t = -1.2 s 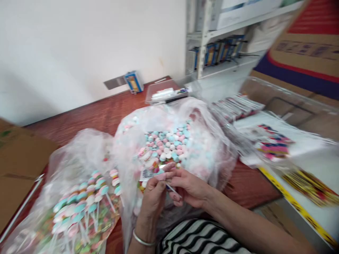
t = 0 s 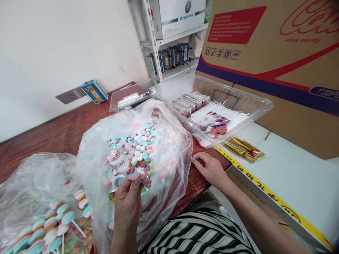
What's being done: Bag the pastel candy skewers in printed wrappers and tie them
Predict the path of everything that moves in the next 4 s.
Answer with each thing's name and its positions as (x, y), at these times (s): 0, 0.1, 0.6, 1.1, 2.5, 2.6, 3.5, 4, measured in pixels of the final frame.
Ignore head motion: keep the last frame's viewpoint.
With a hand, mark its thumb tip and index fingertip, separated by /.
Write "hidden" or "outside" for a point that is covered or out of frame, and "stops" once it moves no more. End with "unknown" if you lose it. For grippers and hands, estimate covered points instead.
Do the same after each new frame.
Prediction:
wrapped pastel candy skewer: (123, 165) (122, 165) (128, 161) (152, 160) (134, 156) (136, 158) (127, 157) (141, 164)
gold twist tie: (192, 162) hidden hidden hidden (135, 168) (135, 168) (127, 170) hidden
left hand: (139, 177)/(142, 179) (139, 178)/(142, 178) (136, 174)/(140, 175) (139, 176)/(147, 168) (131, 170)/(136, 166) (133, 172)/(135, 165) (128, 173)/(133, 168) (130, 174)/(133, 171)
right hand: (195, 160)/(192, 162) (194, 163)/(187, 162) (199, 163)/(195, 166) (153, 167)/(154, 174) (135, 168)/(136, 171) (136, 167)/(138, 171) (126, 172)/(132, 177) (128, 175)/(136, 173)

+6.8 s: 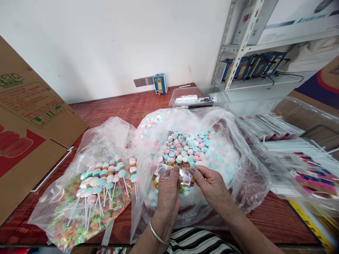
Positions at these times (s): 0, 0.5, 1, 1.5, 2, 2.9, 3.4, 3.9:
clear printed wrapper: (177, 174) (176, 173) (174, 173) (173, 172) (175, 172) (176, 171) (175, 171) (169, 171)
left hand: (178, 165)/(176, 168) (162, 164)/(168, 172) (173, 169)/(172, 174) (170, 164)/(169, 167) (174, 165)/(173, 167) (176, 166)/(175, 167) (175, 167)/(175, 165) (170, 166)/(170, 167)
right hand: (191, 168)/(196, 182) (204, 178)/(192, 168) (187, 176)/(181, 176) (184, 182)/(180, 181) (189, 176)/(185, 178) (186, 182)/(181, 176) (187, 179)/(181, 177) (179, 184)/(175, 172)

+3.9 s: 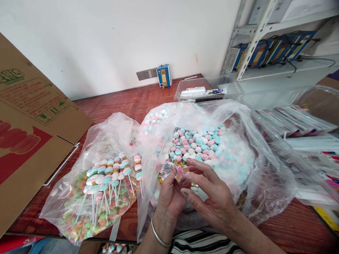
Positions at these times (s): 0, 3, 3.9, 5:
clear printed wrapper: (176, 171) (165, 171) (172, 171) (176, 168)
pastel candy skewer: hidden (197, 185) (195, 185) (188, 179)
left hand: (176, 166)/(176, 167) (159, 164)/(161, 168) (166, 163)/(165, 165) (169, 154)/(173, 155)
right hand: (187, 187)/(182, 174) (233, 210)/(230, 217) (226, 210)/(227, 219) (203, 193)/(202, 205)

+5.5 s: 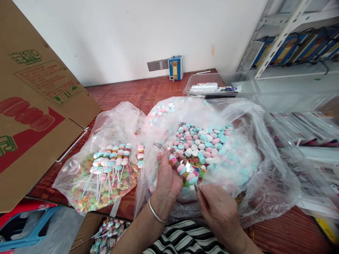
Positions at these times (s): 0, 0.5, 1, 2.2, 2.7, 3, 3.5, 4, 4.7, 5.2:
clear printed wrapper: (175, 162) (176, 157) (178, 156) (179, 156) (179, 158) (179, 159) (179, 156) (179, 159) (179, 154) (179, 158)
pastel candy skewer: (183, 171) (185, 165) (186, 166) (189, 164) (187, 166) (186, 168) (187, 165) (186, 168) (187, 164) (186, 167)
left hand: (167, 148)/(173, 149) (171, 146)/(177, 146) (175, 147)/(179, 146) (176, 146)/(178, 144) (178, 147)/(180, 151) (178, 147)/(181, 154) (184, 150)/(190, 158) (178, 144)/(180, 145) (180, 148)/(183, 149) (177, 145)/(181, 144)
right hand: (198, 189)/(196, 192) (201, 177)/(199, 186) (201, 182)/(198, 184) (204, 178)/(204, 188) (201, 183)/(200, 183) (202, 182)/(201, 192) (202, 183)/(198, 185) (201, 186)/(197, 183) (198, 183)/(199, 193) (200, 181)/(199, 190)

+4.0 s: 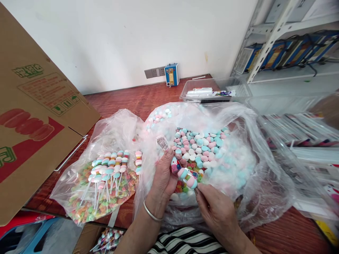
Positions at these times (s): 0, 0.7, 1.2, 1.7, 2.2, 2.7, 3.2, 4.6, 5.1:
clear printed wrapper: (175, 164) (176, 160) (175, 163) (179, 162) (179, 163) (179, 163) (181, 162) (182, 159) (180, 165)
pastel candy skewer: (183, 174) (184, 169) (183, 172) (186, 170) (185, 169) (183, 170) (185, 168) (187, 165) (183, 170)
left hand: (174, 149)/(176, 151) (176, 153)/(180, 154) (174, 150)/(178, 150) (178, 151)/(182, 154) (176, 149)/(182, 157) (174, 146)/(178, 150) (176, 147)/(179, 146) (190, 155)/(192, 160) (168, 142)/(174, 145)
right hand: (198, 191)/(194, 188) (196, 189)/(197, 199) (197, 186)/(196, 195) (198, 187)/(197, 194) (194, 186)/(194, 193) (194, 189)/(194, 199) (199, 184)/(201, 195) (198, 183)/(194, 186) (195, 187)/(193, 198)

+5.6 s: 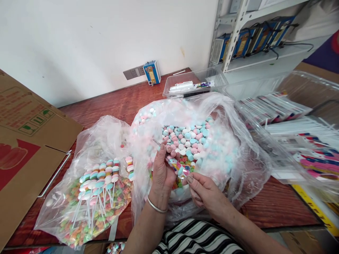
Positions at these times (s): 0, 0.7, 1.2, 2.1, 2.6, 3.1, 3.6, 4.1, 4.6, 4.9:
pastel candy skewer: (174, 164) (174, 162) (178, 164) (175, 163) (174, 161) (174, 161) (169, 160) (167, 160) (168, 161) (173, 158)
left hand: (165, 145)/(167, 143) (168, 147)/(173, 146) (171, 151)/(180, 151) (169, 149)/(174, 148) (168, 150)/(177, 149) (170, 152)/(174, 154) (165, 149)/(170, 151) (156, 141)/(160, 139) (154, 137)/(159, 137) (163, 143)/(171, 147)
right hand: (188, 177)/(185, 186) (187, 170)/(189, 182) (184, 166)/(185, 178) (183, 172)/(183, 179) (190, 173)/(187, 176) (190, 178)/(181, 167) (187, 175)/(184, 179) (190, 182)/(186, 186) (191, 182)/(187, 187) (188, 176)/(186, 182)

